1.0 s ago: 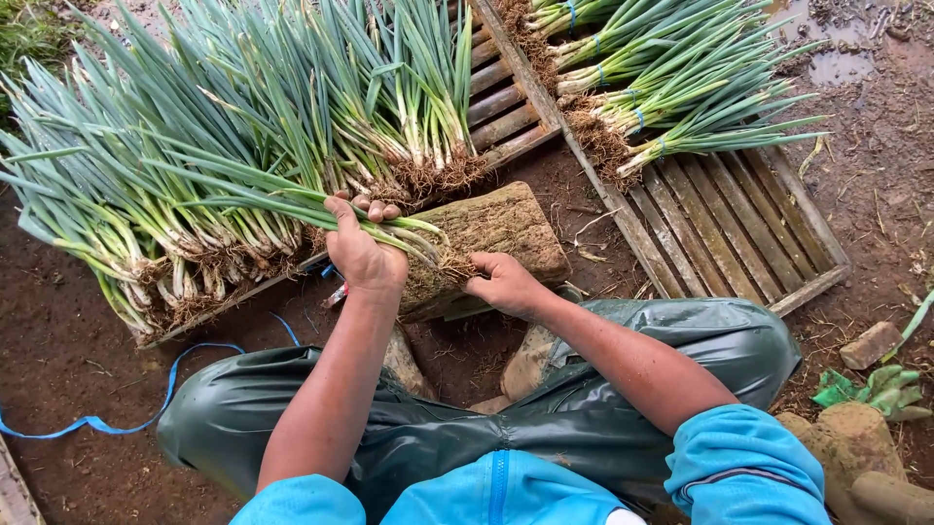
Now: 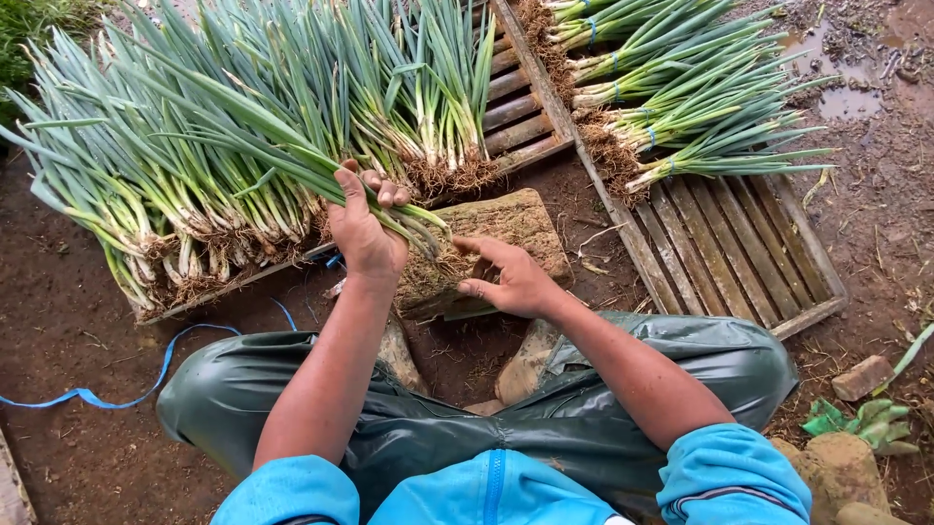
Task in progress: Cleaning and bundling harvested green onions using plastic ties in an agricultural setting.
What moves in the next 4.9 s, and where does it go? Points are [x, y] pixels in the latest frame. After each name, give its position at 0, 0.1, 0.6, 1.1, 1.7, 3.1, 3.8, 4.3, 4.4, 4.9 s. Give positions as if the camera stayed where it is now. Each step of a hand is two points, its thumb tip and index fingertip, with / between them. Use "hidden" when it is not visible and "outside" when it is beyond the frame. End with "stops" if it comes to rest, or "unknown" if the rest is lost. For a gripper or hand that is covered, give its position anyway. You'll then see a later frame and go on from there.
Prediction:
bunch of green onions: [299, 160] [303, 161] [308, 165] [326, 161] [231, 164] [340, 165] [372, 177] [393, 180] [394, 180] [390, 163]
small handful of green onions: hidden hidden hidden hidden hidden [451, 76] [476, 157] [473, 157] [473, 156] [478, 133]
left hand: [331, 173]/[347, 164] [336, 174]/[350, 165] [346, 178]/[356, 170] [363, 181]/[371, 174] [279, 152]/[265, 150] [377, 193]/[373, 193] [404, 208]/[398, 208] [418, 207]/[403, 210] [422, 208]/[411, 211] [426, 197]/[418, 194]
right hand: [461, 282]/[455, 236] [466, 273]/[457, 255] [480, 269]/[474, 268] [478, 289]/[473, 291] [472, 324]/[461, 305] [457, 125]/[460, 123] [493, 255]/[503, 249] [481, 216]/[499, 213] [483, 225]/[497, 215] [496, 210]/[495, 188]

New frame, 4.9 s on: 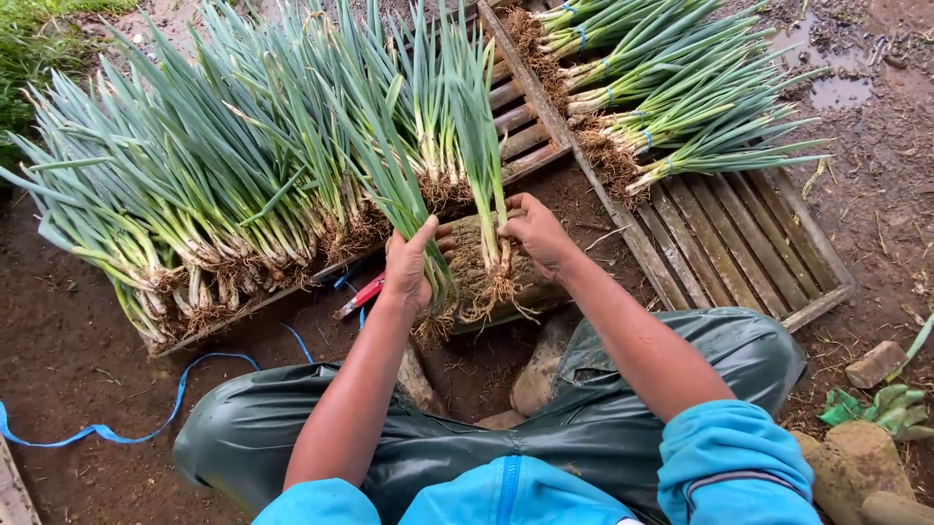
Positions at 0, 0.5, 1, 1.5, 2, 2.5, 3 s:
bunch of green onions: [394, 190] [369, 187] [343, 188] [345, 191] [353, 193] [299, 185] [270, 189]
left hand: [432, 220]/[423, 217] [426, 219]/[397, 203] [414, 212]/[373, 201] [422, 222]/[378, 207] [447, 236]/[400, 215] [398, 201]/[347, 186] [359, 197]/[315, 185]
right hand: [501, 228]/[499, 206] [487, 234]/[472, 223] [468, 266]/[470, 268] [469, 257]/[476, 246] [471, 252]/[476, 255] [475, 264]/[473, 211] [474, 262]/[466, 256]

